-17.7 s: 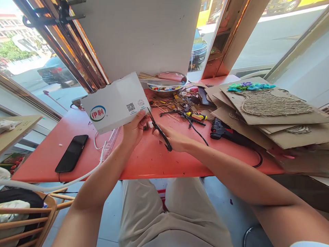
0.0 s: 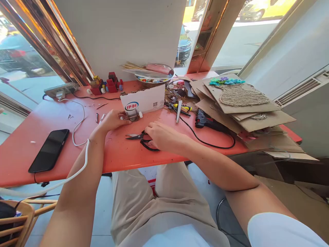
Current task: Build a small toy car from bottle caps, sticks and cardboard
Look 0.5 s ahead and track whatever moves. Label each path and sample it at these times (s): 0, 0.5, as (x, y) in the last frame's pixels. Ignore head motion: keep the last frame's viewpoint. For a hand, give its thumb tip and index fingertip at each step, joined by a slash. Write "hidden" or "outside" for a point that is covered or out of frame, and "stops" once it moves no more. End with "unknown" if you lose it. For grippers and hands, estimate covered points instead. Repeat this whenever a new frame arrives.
right hand: (148, 139)/(147, 138) (180, 113)/(179, 113)

